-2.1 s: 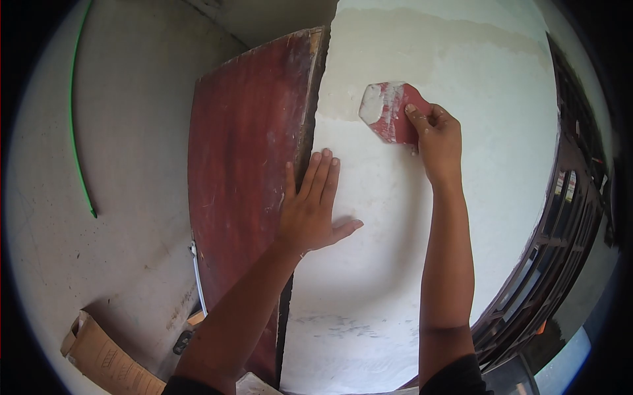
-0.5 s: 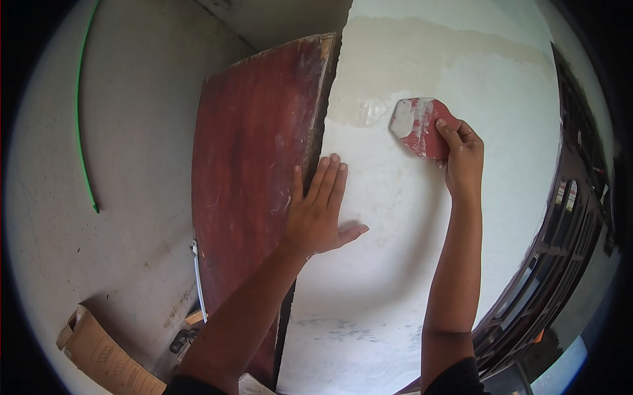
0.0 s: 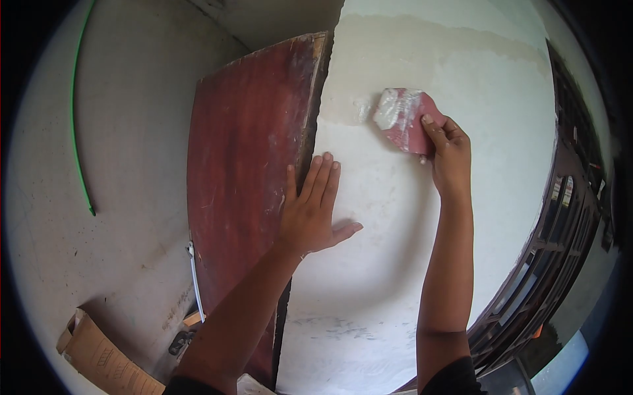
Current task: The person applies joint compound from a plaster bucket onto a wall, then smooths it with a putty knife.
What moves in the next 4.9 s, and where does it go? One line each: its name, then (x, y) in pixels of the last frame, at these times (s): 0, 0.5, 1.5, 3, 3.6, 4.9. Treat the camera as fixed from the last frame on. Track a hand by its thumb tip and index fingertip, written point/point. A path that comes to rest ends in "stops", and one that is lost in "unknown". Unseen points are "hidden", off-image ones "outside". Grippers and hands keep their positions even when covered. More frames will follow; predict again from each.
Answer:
red plastic putty knife: (408, 119) (379, 109) (386, 129) (405, 109) (387, 111) (402, 98)
right hand: (426, 113)/(420, 121) (397, 103)/(397, 114) (392, 161)/(386, 134) (417, 105)/(415, 109) (396, 111)/(399, 114) (414, 90)/(413, 92)

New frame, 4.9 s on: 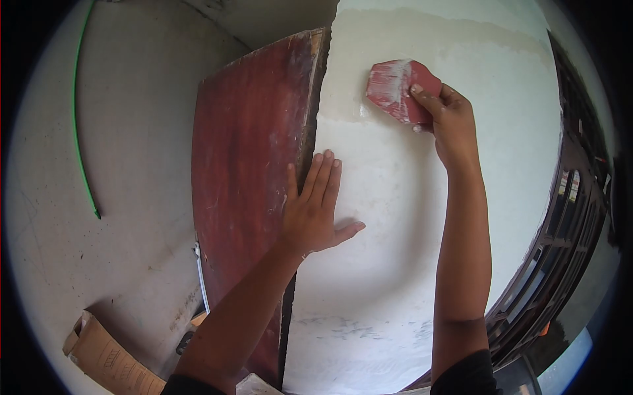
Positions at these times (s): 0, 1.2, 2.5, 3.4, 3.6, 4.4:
red plastic putty knife: (403, 92) (424, 117) outside outside outside outside
right hand: (414, 84)/(414, 86) (434, 113)/(432, 117) outside outside outside outside

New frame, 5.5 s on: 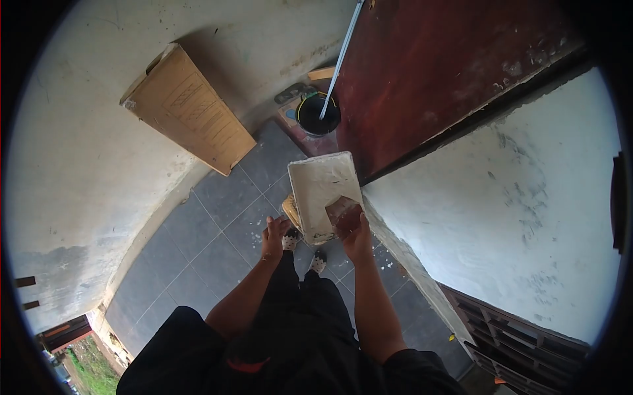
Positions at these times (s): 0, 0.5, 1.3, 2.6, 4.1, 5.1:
red plastic putty knife: (343, 215) (482, 152) hidden hidden hidden hidden
left hand: (268, 216)/(284, 216) (415, 145)/(424, 87) unknown
right hand: (362, 213)/(350, 209) (505, 183)/(490, 149) unknown

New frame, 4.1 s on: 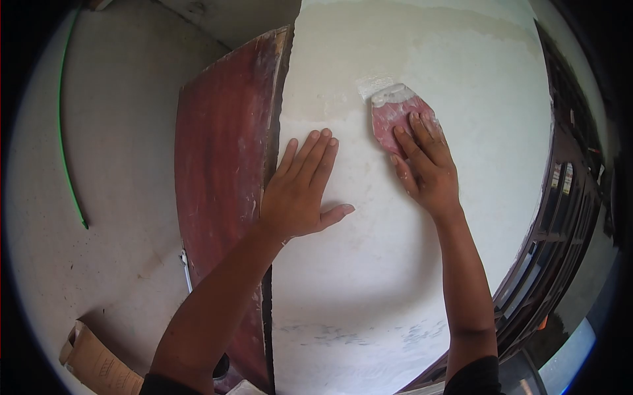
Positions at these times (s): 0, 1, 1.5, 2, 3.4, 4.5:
red plastic putty knife: (402, 118) (399, 98) (382, 87) (369, 89) (423, 95) (438, 94)
right hand: (394, 157)/(397, 130) (395, 136)/(395, 109) (386, 122)/(384, 93) (368, 125)/(365, 99) (441, 89)/(446, 105) (454, 88)/(451, 103)

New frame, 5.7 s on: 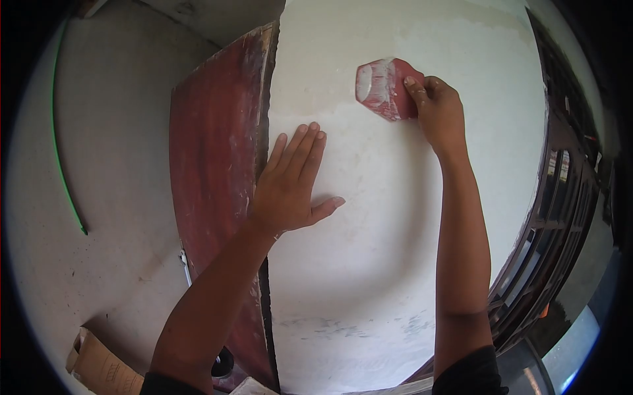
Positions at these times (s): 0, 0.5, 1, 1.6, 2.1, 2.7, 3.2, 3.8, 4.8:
red plastic putty knife: (389, 89) (416, 88) (429, 92) (388, 81) (398, 80) (417, 90) (419, 100) (412, 76) (395, 81)
right hand: (408, 79)/(414, 96) (436, 79)/(436, 94) (448, 83)/(443, 98) (410, 70)/(406, 89) (420, 74)/(417, 90) (434, 81)/(433, 94) (439, 91)/(435, 105) (433, 68)/(427, 85) (417, 74)/(417, 90)

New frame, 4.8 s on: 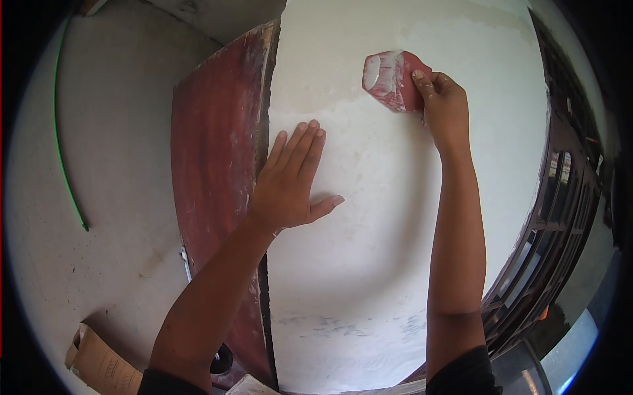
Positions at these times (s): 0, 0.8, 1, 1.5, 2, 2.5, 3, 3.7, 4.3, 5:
red plastic putty knife: (396, 80) (315, 340) (288, 386) outside outside outside outside outside (295, 364) (450, 56)
left hand: (338, 194)/(319, 131) (279, 363)/(250, 324) outside/(239, 390) outside outside unknown
right hand: (417, 73)/(418, 89) (330, 340)/(323, 332) (299, 382)/(293, 379) outside outside outside outside outside (314, 351)/(294, 351) (471, 63)/(452, 56)

